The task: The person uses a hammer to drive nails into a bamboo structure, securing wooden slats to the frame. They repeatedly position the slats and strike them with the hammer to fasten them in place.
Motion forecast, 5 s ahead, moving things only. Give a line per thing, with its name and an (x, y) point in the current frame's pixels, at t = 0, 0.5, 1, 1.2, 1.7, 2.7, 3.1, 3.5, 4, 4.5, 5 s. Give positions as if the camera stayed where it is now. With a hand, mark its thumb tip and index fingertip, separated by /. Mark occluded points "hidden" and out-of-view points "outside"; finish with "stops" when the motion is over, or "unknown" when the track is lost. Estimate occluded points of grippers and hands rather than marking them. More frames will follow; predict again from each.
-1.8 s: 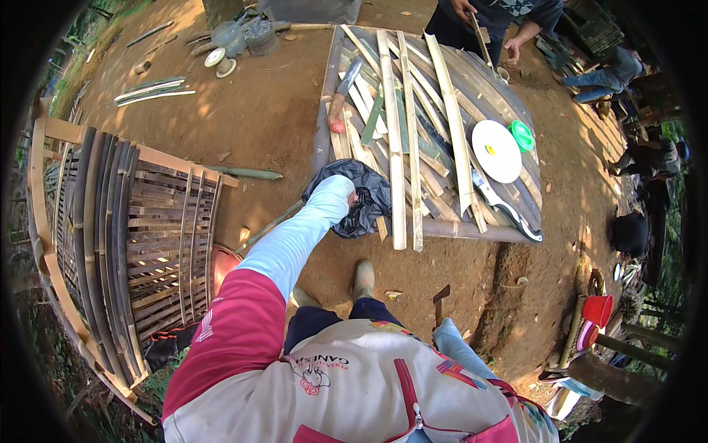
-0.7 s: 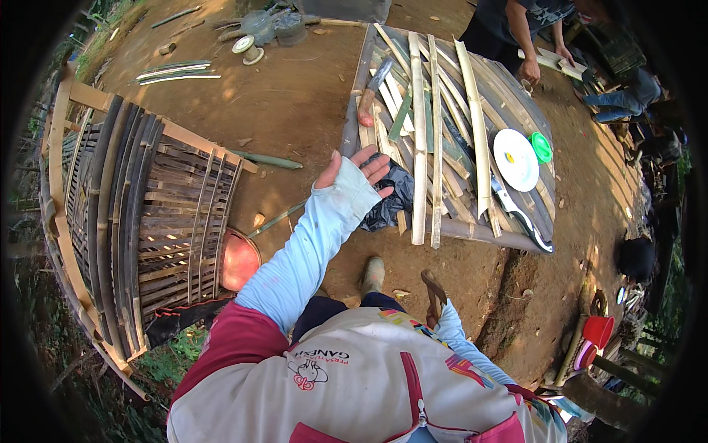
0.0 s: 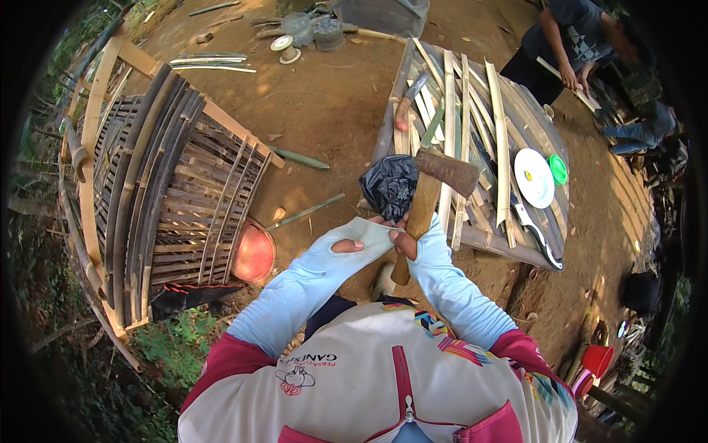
hatchet-style hammer with wooden handle: (428, 190) (382, 204) (395, 201) (376, 193) (294, 244) (455, 295) (463, 292) (461, 293) (462, 298) (464, 295) (467, 292)
left hand: (360, 244)/(381, 220) (325, 271)/(351, 237) (354, 270)/(355, 248) (338, 234)/(346, 221) (253, 150)/(283, 139) (397, 199)/(403, 190) (397, 195)/(399, 193) (399, 195)/(399, 192) (398, 194)/(398, 190) (398, 189)/(395, 190) (396, 185)/(396, 185)
right hand: (392, 234)/(406, 218) (367, 252)/(375, 231) (371, 251)/(380, 232) (363, 243)/(371, 221) (325, 283)/(327, 260) (443, 317)/(449, 318) (447, 314)/(453, 316) (447, 315)/(453, 317) (446, 320)/(453, 322) (448, 319)/(457, 322) (451, 315)/(460, 318)

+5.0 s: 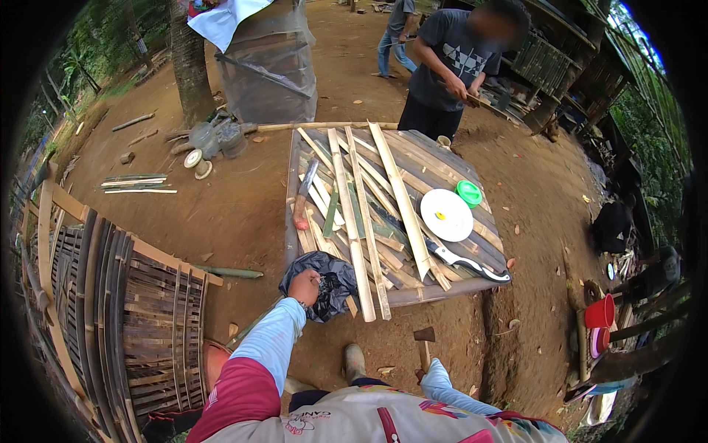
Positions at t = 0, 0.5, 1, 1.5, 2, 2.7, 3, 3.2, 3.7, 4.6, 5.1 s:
hatchet-style hammer with wooden handle: (424, 346) (426, 345) (423, 346) (428, 343) (437, 350) (414, 351) (365, 341) (320, 319) (206, 347) (221, 391) (187, 439)
small metal nail: hidden hidden (316, 278) (309, 281) (319, 279) hidden hidden hidden (246, 418) hidden hidden
left hand: (317, 280)/(318, 278) (321, 284)/(321, 282) (314, 273)/(315, 272) (302, 273)/(304, 275) (313, 272)/(318, 270) (321, 301)/(333, 293) (308, 333)/(315, 319) (279, 352)/(284, 338) (232, 412)/(237, 414) (212, 432)/(218, 433) outside
right hand: (418, 372)/(428, 370) (419, 372)/(429, 371) (416, 373)/(428, 372) (419, 371)/(430, 371) (426, 373)/(434, 371) (420, 368)/(428, 362) (384, 353)/(385, 344) (341, 351)/(337, 341) (236, 376)/(227, 359) (253, 413)/(256, 405) outside

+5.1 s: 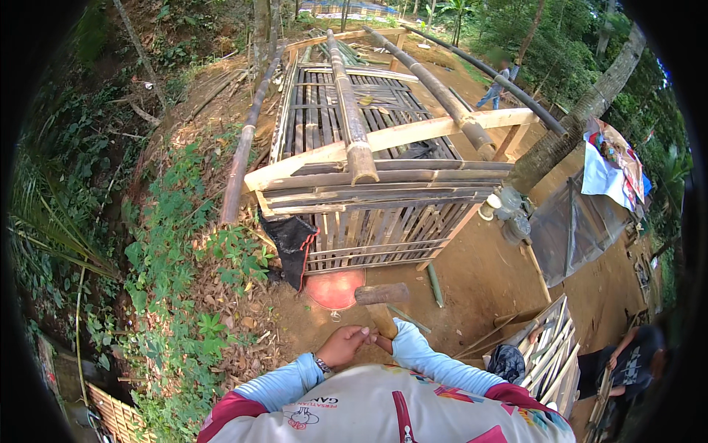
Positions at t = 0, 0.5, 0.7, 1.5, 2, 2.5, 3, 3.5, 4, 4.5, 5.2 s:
hatchet-style hammer with wooden handle: (381, 310) (337, 311) (337, 304) (363, 280) (347, 270) (334, 189) (330, 164) (323, 163) (321, 158) (345, 132) (341, 130)
small metal nail: hidden hidden hidden hidden (332, 306) (282, 264) (288, 241) (278, 229) (263, 179) (263, 174) (265, 172)
left hand: (368, 330)/(370, 341) (329, 335)/(337, 349) (319, 327)/(329, 339) (366, 311)/(366, 314) (336, 303)/(337, 304) (280, 267)/(280, 267) (288, 243)/(287, 241) (279, 231)/(278, 228) (265, 184)/(262, 180) (266, 177)/(263, 175) (266, 175)/(263, 175)
right hand: (372, 340)/(375, 334) (335, 342)/(341, 335) (339, 335)/(346, 328) (367, 312)/(370, 309) (351, 292)/(357, 287) (328, 210)/(331, 206) (317, 175)/(323, 164) (310, 176)/(316, 167) (311, 174)/(316, 166) (341, 149)/(346, 136) (350, 157)/(359, 143)

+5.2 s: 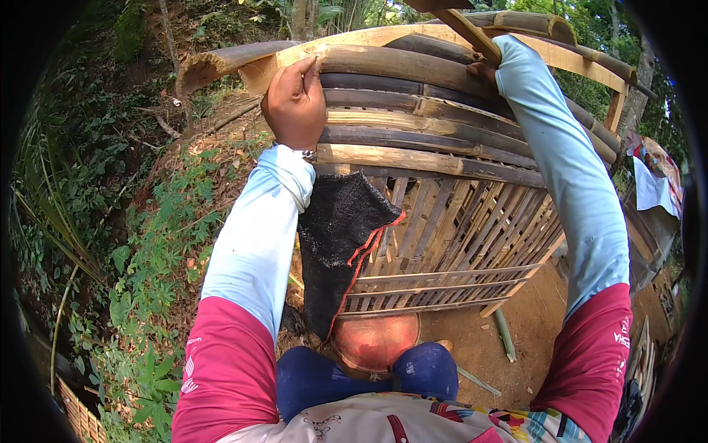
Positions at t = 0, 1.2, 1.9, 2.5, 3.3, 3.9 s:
hatchet-style hammer with wooden handle: (459, 22) (439, 34) (442, 35) (456, 45) (451, 43) (412, 259)
small metal nail: (317, 58) (327, 97) (322, 96) (318, 96) (323, 94) (330, 93)
left hand: (318, 64)/(312, 61) (325, 101)/(324, 95) (290, 138)/(289, 139) (317, 104)/(311, 97) (322, 100)/(318, 97) (326, 98)/(322, 94)
right hand: (470, 71)/(482, 52) (446, 85)/(469, 66) (445, 83)/(466, 63) (450, 77)/(472, 58) (448, 81)/(466, 59) (415, 304)/(413, 276)

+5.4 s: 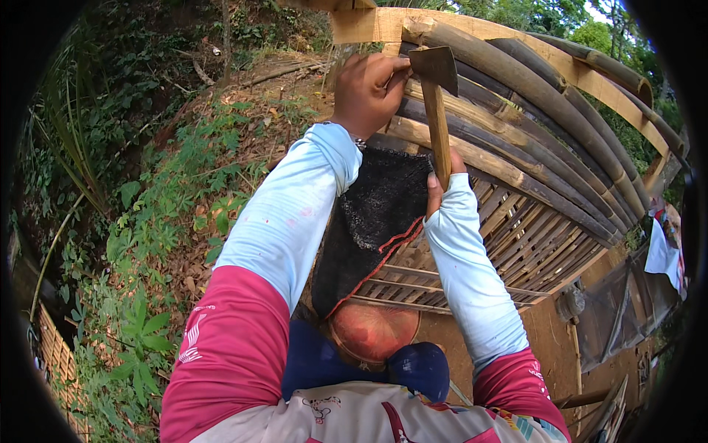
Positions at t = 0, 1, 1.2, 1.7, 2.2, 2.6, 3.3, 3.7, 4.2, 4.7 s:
hatchet-style hammer with wooden handle: (434, 100) (436, 96) (454, 102) (436, 107) (440, 104) (441, 101) (449, 101) (464, 108) (457, 111) (479, 121)
right hand: (437, 174)/(447, 143) (438, 171)/(446, 140) (445, 175)/(457, 143) (439, 179)/(451, 145) (440, 179)/(450, 147) (439, 174)/(447, 145) (446, 175)/(452, 142) (450, 181)/(461, 149) (449, 180)/(456, 150) (449, 176)/(456, 144)

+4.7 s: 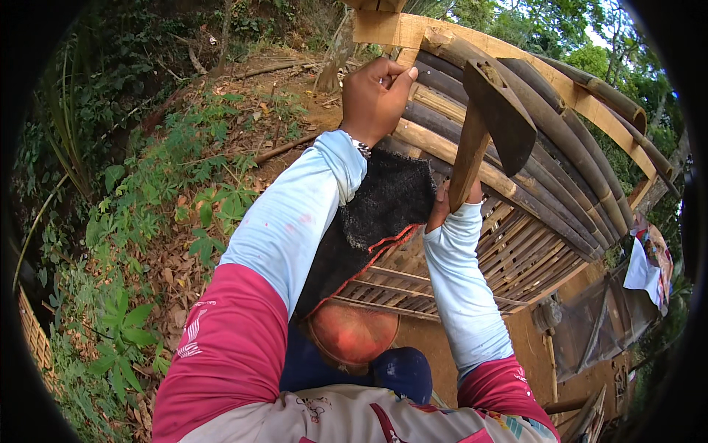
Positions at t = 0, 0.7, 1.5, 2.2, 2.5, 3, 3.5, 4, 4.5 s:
hatchet-style hammer with wooden handle: (480, 133) (486, 150) (443, 109) (443, 112) (447, 106) (501, 153) (452, 109) (466, 119) (442, 232)
left hand: (414, 74)/(408, 76) (415, 74)/(408, 78) (413, 70)/(404, 76) (414, 73)/(405, 79) (415, 75)/(405, 80) (416, 75)/(408, 79) (411, 74)/(402, 80) (411, 76)/(402, 80) (392, 161)/(391, 171)
right hand: (446, 182)/(456, 153) (445, 175)/(455, 155) (438, 174)/(452, 154) (441, 171)/(452, 148) (439, 171)/(453, 146) (447, 175)/(458, 153) (444, 174)/(449, 144) (447, 178)/(456, 146) (427, 277)/(431, 267)

